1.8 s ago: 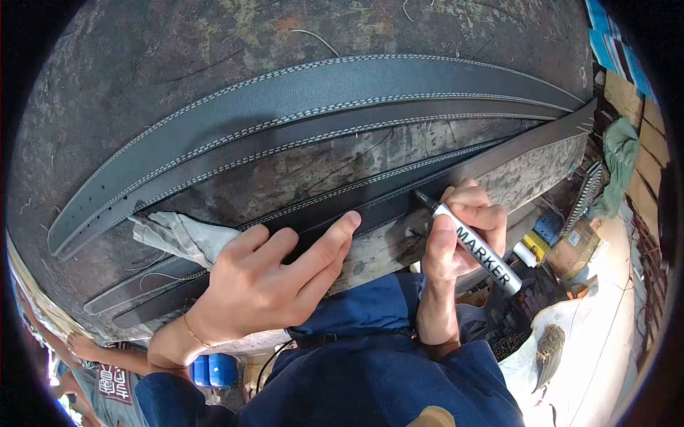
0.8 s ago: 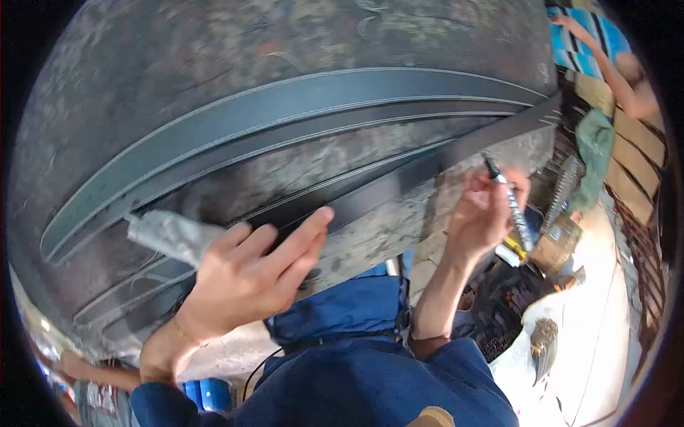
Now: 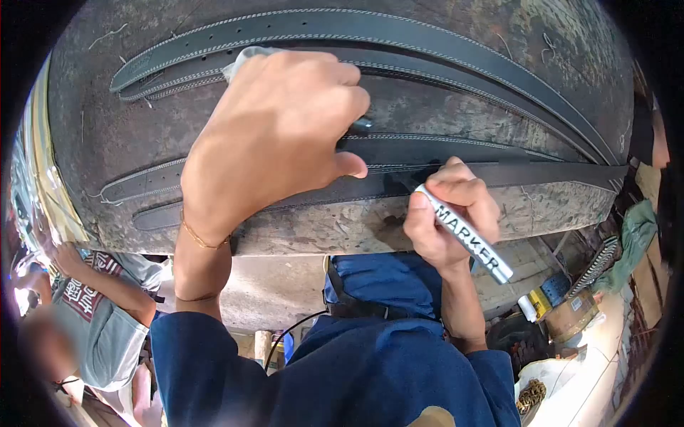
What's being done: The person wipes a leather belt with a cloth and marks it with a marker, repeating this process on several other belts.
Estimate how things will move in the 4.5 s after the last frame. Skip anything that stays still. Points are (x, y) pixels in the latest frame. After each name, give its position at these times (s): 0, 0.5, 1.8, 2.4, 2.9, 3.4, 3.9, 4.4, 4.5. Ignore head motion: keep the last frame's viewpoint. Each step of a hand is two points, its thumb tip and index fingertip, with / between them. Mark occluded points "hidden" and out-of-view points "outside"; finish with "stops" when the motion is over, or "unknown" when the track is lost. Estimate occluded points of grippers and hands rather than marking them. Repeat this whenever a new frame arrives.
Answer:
silver permanent marker: (457, 230) (429, 231) (442, 234) (445, 235) (465, 233) (404, 255) stops
dark leather belt: (411, 179) (386, 179) (394, 179) (397, 178) (399, 178) (381, 182) stops
left hand: (350, 164)/(330, 117) (345, 162)/(333, 116) (345, 164)/(332, 122) (346, 166)/(333, 124) (346, 166)/(335, 122) (346, 160)/(344, 111) (346, 163)/(341, 119) stops
right hand: (409, 190)/(434, 195) (384, 187)/(408, 191) (404, 189)/(427, 192) (413, 183)/(434, 198) (419, 190)/(443, 197) (359, 225)/(387, 222) (365, 220)/(387, 226) stops

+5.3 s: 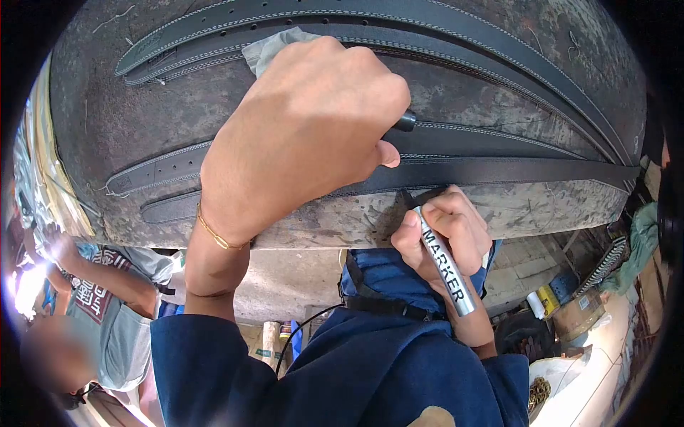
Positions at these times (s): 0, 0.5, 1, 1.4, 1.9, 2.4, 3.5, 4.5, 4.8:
silver permanent marker: (440, 255) (445, 257) (424, 260) (414, 252) (417, 252) (419, 253) (457, 252) (462, 253) (463, 255)
right hand: (408, 209)/(430, 216) (412, 212)/(438, 222) (386, 225)/(416, 226) (372, 218)/(394, 218) (376, 215)/(403, 220) (379, 214)/(404, 220) (419, 208)/(445, 219) (433, 209)/(454, 219) (435, 205)/(455, 223)

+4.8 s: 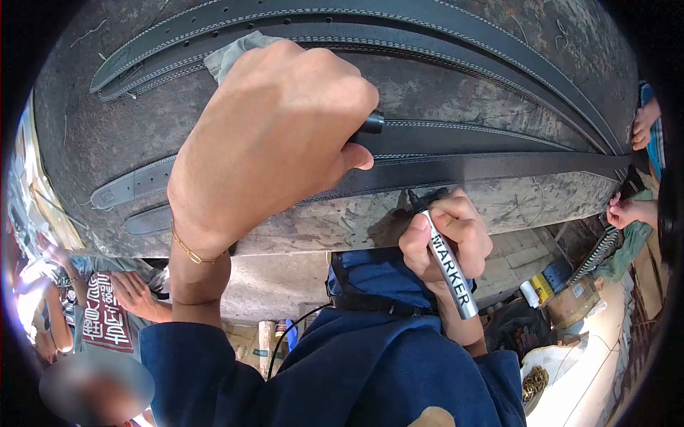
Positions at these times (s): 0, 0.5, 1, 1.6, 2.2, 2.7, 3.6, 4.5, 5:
silver permanent marker: (446, 257) (449, 259) (452, 259) (455, 257) (538, 240) (547, 249) (584, 219) stops
grey wiping cloth: (231, 54) (232, 54) (231, 54) (233, 54) (240, 49) (263, 40) (302, 34) stops
black marker cap: (372, 123) (372, 123) (373, 123) (372, 123) (358, 122) (350, 121) (350, 123) (346, 122) (343, 123)
dark leather belt: (404, 174) (406, 174) (407, 174) (409, 173) (433, 174) (469, 170) (506, 165) stops
left hand: (352, 150)/(343, 107) (355, 150)/(343, 108) (355, 150)/(344, 108) (353, 147)/(344, 105) (357, 158)/(332, 114) (356, 159)/(333, 116) (386, 170)/(329, 111) (383, 173)/(325, 107) (378, 171)/(328, 107)
right hand: (415, 208)/(437, 225) (422, 209)/(441, 227) (425, 210)/(445, 224) (428, 212)/(449, 219) (524, 215)/(546, 206) (523, 210)/(541, 210) (579, 189)/(579, 197) (571, 186)/(574, 193) (571, 186)/(573, 193)

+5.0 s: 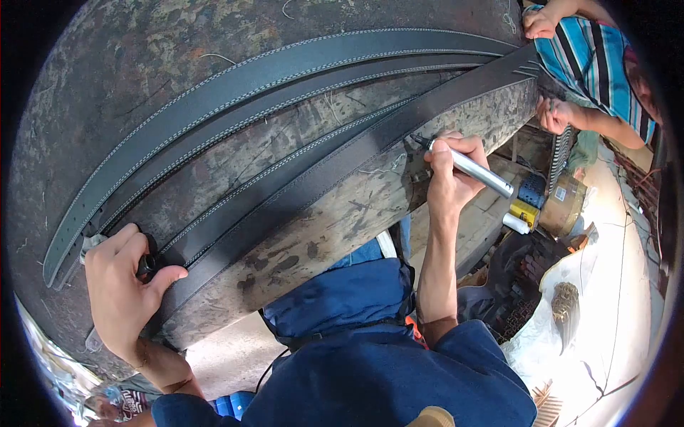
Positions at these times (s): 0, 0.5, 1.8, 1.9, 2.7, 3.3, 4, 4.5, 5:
silver permanent marker: (466, 165) (463, 165) (486, 157) (483, 154) (461, 173) (457, 172) (461, 168) (479, 157) (474, 158)
grey wiping cloth: (91, 244) (91, 244) (92, 243) (91, 238) (230, 137) (217, 149) (217, 150) (221, 143) (223, 140)
black marker cap: (145, 266) (145, 266) (140, 268) (137, 259) (373, 152) stops
dark leather belt: (317, 181) (317, 181) (326, 176) (336, 168) (393, 127) (394, 125) (396, 124) (401, 120) (402, 119)
left hand: (189, 276)/(133, 263) (188, 276)/(134, 264) (185, 272)/(130, 266) (187, 254)/(135, 258) (371, 146)/(351, 139) (371, 148)/(347, 142) (371, 149)/(349, 141) (375, 145)/(349, 140) (378, 144)/(352, 138)
right hand: (432, 139)/(440, 145) (429, 141)/(437, 147) (469, 143)/(473, 134) (465, 138)/(473, 128) (416, 151)/(434, 149) (416, 154)/(435, 150) (424, 148)/(443, 147) (449, 135)/(462, 138) (439, 134)/(453, 138)

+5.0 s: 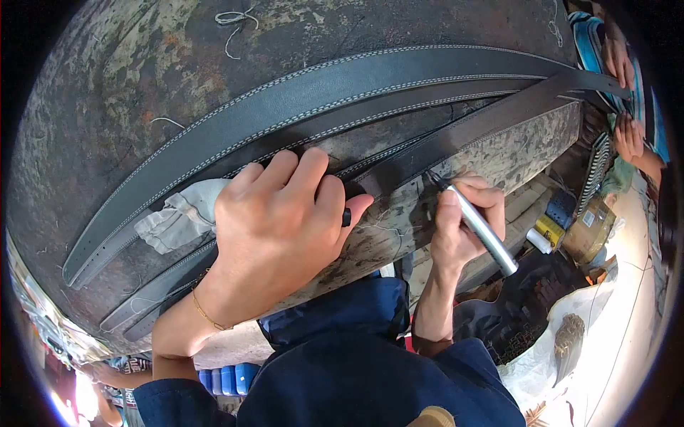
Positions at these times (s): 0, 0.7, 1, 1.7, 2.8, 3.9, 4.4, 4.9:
silver permanent marker: (476, 222) (477, 222) (479, 220) (529, 196) (547, 173) stops
grey wiping cloth: (180, 216) (181, 216) (180, 215) (182, 215) (320, 138) stops
dark leather belt: (385, 176) (388, 176) (389, 175) (402, 168) (477, 121) stops
left hand: (353, 203)/(314, 206) (351, 203)/(313, 206) (353, 201)/(316, 206) (351, 199)/(318, 205) (440, 160)/(484, 128) stops
right hand: (438, 187)/(456, 191) (442, 184)/(460, 188) (445, 183)/(463, 187) (509, 166)/(518, 157) (516, 128)/(528, 151) (528, 127)/(534, 152) stops

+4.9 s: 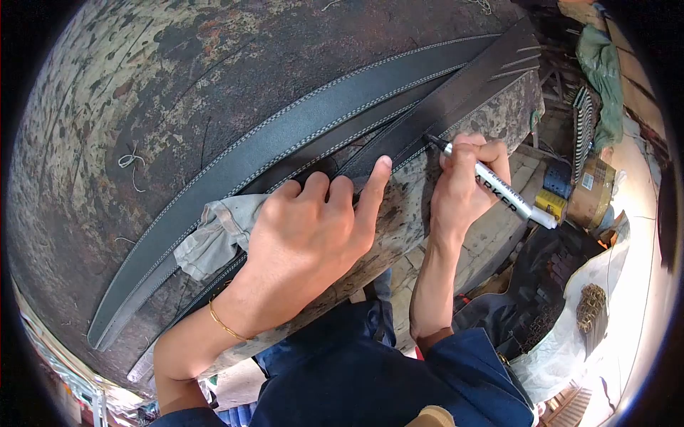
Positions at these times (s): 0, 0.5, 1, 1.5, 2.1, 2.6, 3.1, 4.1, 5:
silver permanent marker: (488, 179) (480, 183) (487, 177) (482, 178) (505, 157) (485, 170) (486, 171) (485, 170) (493, 169)
grey wiping cloth: (217, 234) (217, 233) (217, 233) (218, 233) (225, 226) (251, 187) stops
dark leather belt: (375, 154) (377, 152) (377, 152) (378, 152) (389, 145) (395, 132) stops
left hand: (339, 212)/(379, 166) (339, 210)/(378, 165) (336, 213)/(377, 165) (340, 218)/(378, 163) (350, 211)/(378, 172) (374, 173)/(383, 170) (374, 175)/(383, 170) stops
right hand: (456, 135)/(462, 160) (447, 134)/(457, 162) (455, 134)/(462, 159) (450, 132)/(457, 157) (495, 137)/(495, 126) (455, 143)/(461, 139) (455, 146)/(460, 140) (453, 143)/(461, 138) (467, 140)/(467, 140)

